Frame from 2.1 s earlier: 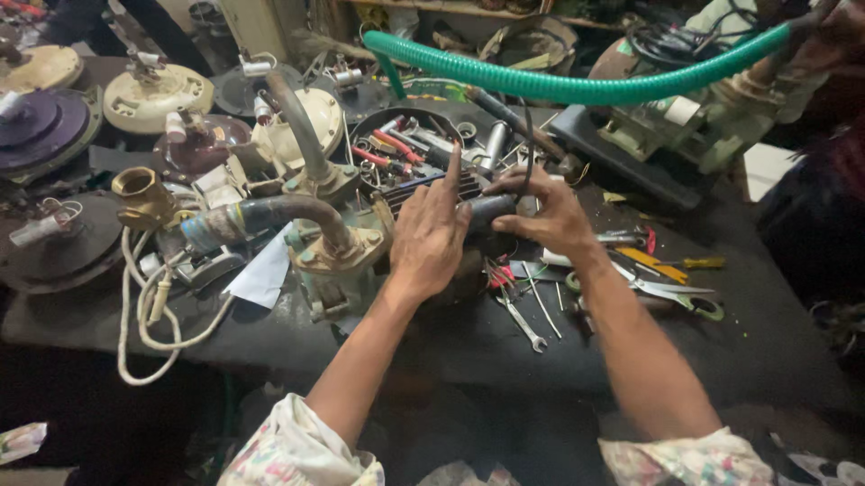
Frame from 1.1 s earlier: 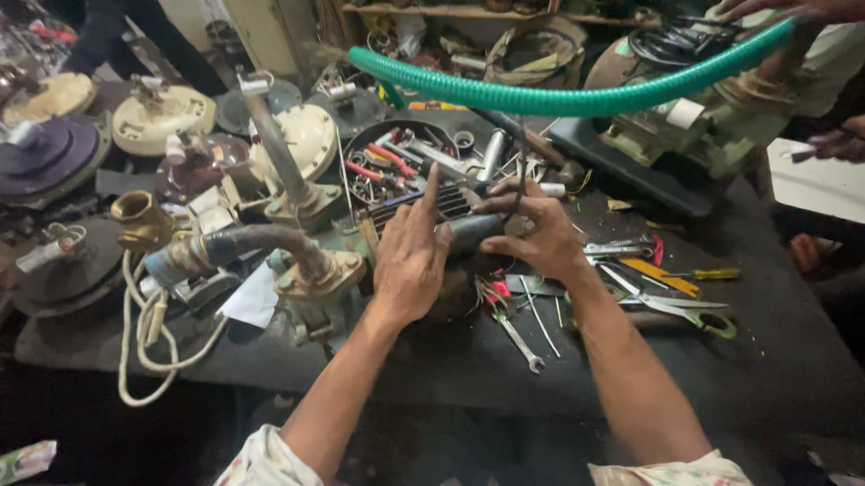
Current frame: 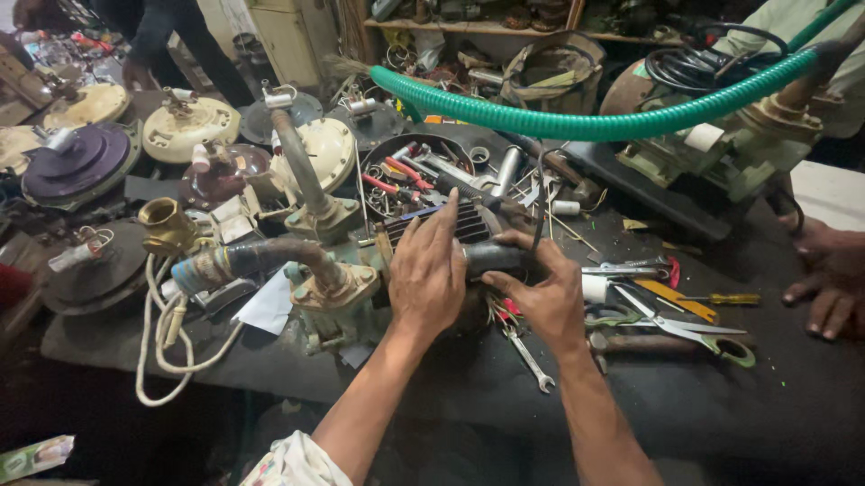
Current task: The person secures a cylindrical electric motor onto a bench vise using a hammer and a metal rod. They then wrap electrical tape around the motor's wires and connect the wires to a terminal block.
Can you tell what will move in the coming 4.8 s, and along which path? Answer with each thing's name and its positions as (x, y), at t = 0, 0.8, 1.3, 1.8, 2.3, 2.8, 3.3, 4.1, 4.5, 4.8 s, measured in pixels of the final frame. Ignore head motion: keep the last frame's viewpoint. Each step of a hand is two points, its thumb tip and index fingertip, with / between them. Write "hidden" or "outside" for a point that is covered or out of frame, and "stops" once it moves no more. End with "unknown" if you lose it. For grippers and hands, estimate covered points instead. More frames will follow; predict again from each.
dark grey cylindrical capacitor: (492, 258) (488, 254) (492, 252) (491, 256) (490, 254) (599, 249) (596, 265) (585, 254) stops
white capacitor with green label: (593, 288) (593, 288) (593, 288) (593, 288) (593, 288) (593, 288) (593, 288) (625, 283) (523, 257) (495, 252)
left hand: (457, 244)/(449, 190) (453, 244)/(447, 209) (453, 247)/(449, 212) (453, 245)/(450, 210) (449, 247)/(447, 211) (450, 248)/(450, 212) stops
right hand: (483, 278)/(501, 236) (498, 269)/(495, 231) (501, 271)/(500, 231) (501, 273)/(501, 232) (496, 268)/(499, 225) (606, 262)/(616, 231) (621, 266)/(654, 246) (642, 298)/(699, 257) (541, 270)/(538, 239) (516, 254)/(504, 228)

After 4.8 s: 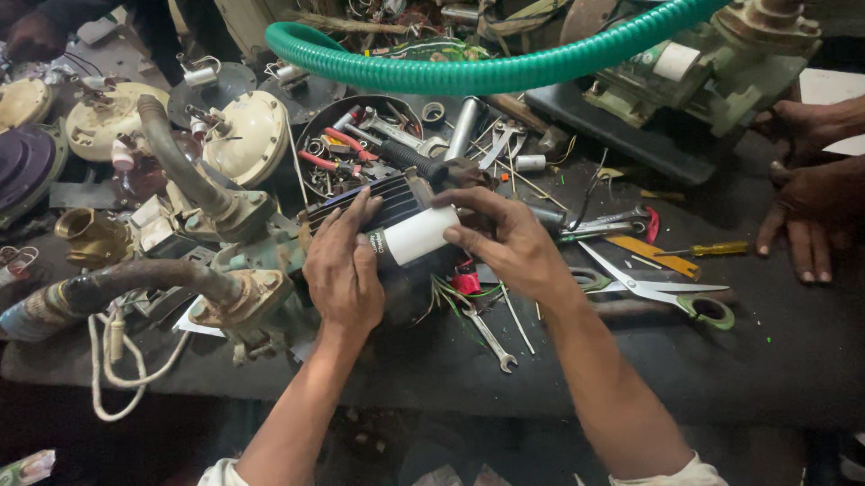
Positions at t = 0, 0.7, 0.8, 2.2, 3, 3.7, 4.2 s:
left hand: (363, 239)/(363, 188) (368, 239)/(364, 181) (369, 240)/(364, 179) (367, 233)/(353, 168) (390, 267)/(345, 197) (385, 273)/(350, 195) (387, 275)/(349, 196)
right hand: (445, 236)/(433, 206) (423, 253)/(429, 199) (419, 253)/(429, 199) (411, 265)/(419, 206) (465, 228)/(451, 196) stops

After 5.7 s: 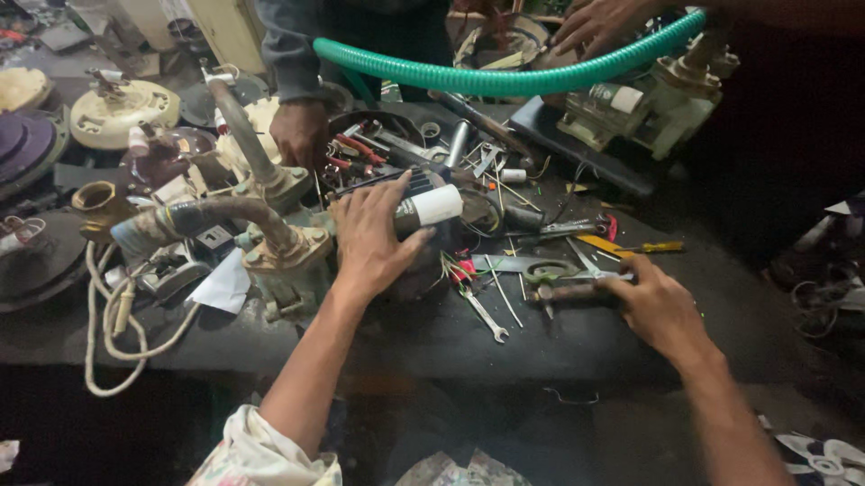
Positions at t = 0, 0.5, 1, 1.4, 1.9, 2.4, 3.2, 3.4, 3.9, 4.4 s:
white capacitor with green label: (430, 208) (431, 206) (443, 205) (446, 204) stops
wooden-handled claw hammer: (595, 292) (583, 306) (575, 282) (548, 259) (528, 260) (536, 246) (525, 242) (552, 239) (547, 251) (533, 244)
left hand: (429, 234)/(405, 170) (430, 228)/(410, 177) (428, 192)/(438, 160) (428, 190)/(442, 153) (430, 190)/(441, 154) (429, 189)/(441, 151) (432, 193)/(439, 148) (431, 193)/(439, 148) (432, 193)/(439, 151) (431, 193)/(433, 144)
right hand: (622, 310)/(599, 282) (594, 320)/(598, 298) (581, 295)/(572, 262) (556, 256)/(537, 228) (540, 254)/(523, 226) (545, 243)/(524, 219) (534, 233)/(515, 207) (561, 230)/(541, 205) (556, 241)/(540, 219) (539, 236)/(522, 211)

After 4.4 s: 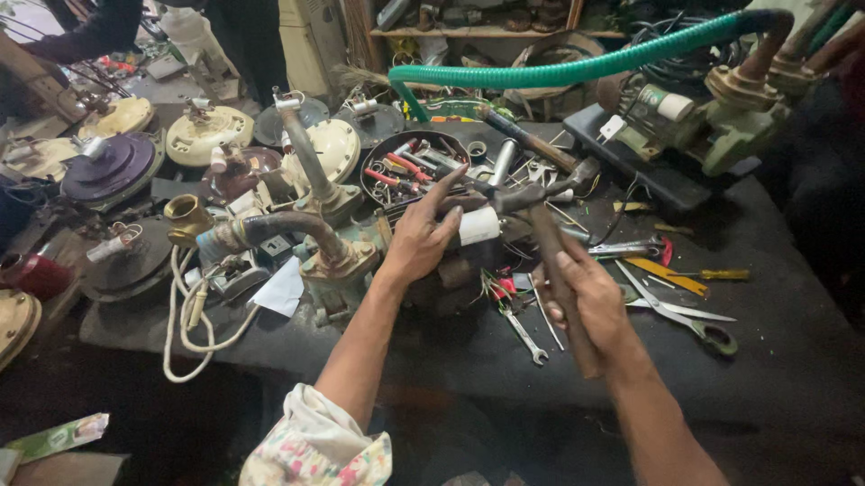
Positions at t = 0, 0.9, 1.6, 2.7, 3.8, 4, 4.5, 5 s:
white capacitor with green label: (476, 225) (474, 232) (462, 229) (457, 230) stops
wooden-handled claw hammer: (560, 267) (582, 267) (560, 264) (572, 276) (650, 293) stops
small green screwdriver: hidden hidden hidden hidden hidden (577, 244) (536, 292) (480, 264)
left hand: (457, 213)/(462, 165) (454, 214)/(457, 168) (410, 212)/(422, 176) (406, 219)/(419, 180) (406, 220)/(419, 185) (410, 223)/(421, 186) (417, 222)/(425, 187) (416, 218)/(426, 187)
right hand: (567, 259)/(551, 233) (591, 258)/(574, 228) (570, 255)/(547, 236) (575, 267)/(573, 235) (577, 263)/(563, 248) (570, 251)/(575, 234) (541, 302)/(562, 293) (492, 272)/(504, 262)

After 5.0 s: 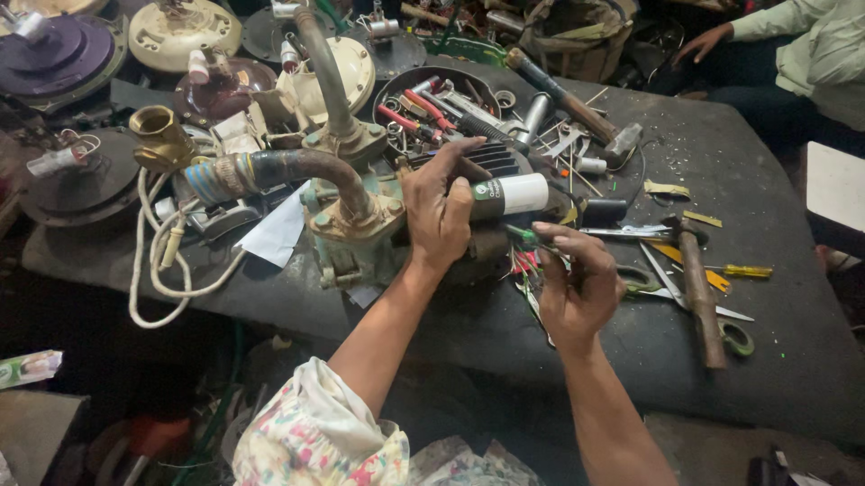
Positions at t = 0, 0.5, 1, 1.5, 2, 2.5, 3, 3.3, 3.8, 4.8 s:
small green screwdriver: (530, 239) (510, 234) (507, 240) hidden hidden hidden hidden (534, 237) (543, 233) hidden
right hand: (541, 249)/(563, 241) (525, 241)/(533, 236) (528, 252)/(529, 246) (557, 252)/(548, 261) (550, 237)/(540, 239) (539, 235)/(527, 232) (549, 244)/(535, 248) (551, 239)/(564, 222) (560, 239)/(570, 221) (545, 244)/(526, 250)

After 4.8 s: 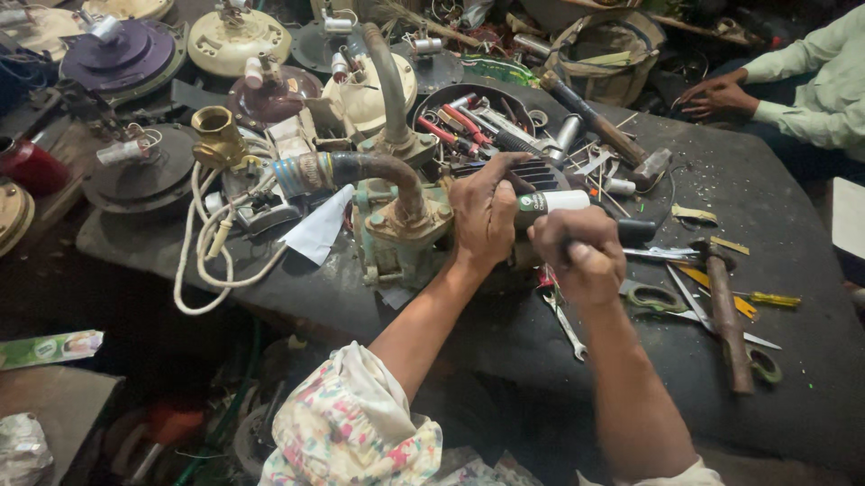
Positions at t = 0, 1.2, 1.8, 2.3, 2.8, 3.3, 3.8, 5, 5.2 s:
wooden-handled claw hammer: (724, 311) (724, 311) (724, 311) (724, 311) (724, 311) (724, 311) (724, 311) (724, 311) (704, 280)
small green screwdriver: hidden hidden hidden (566, 246) (566, 251) (581, 232) (593, 217) (622, 274) (622, 274)
left hand: (512, 184)/(528, 154) (508, 183)/(527, 154) (508, 179)/(529, 151) (507, 178)/(528, 153) (506, 178)/(526, 152) (530, 202)/(531, 147) (537, 230)/(526, 140) (537, 226)/(533, 140) (524, 234)/(528, 144)
right hand: (582, 252)/(560, 257) (571, 240)/(563, 232) (563, 259)/(555, 244) (569, 257)/(567, 237) (561, 252)/(561, 236) (694, 228)/(686, 219) (550, 232)/(554, 185) (657, 273)/(683, 245) (687, 305)/(713, 275)

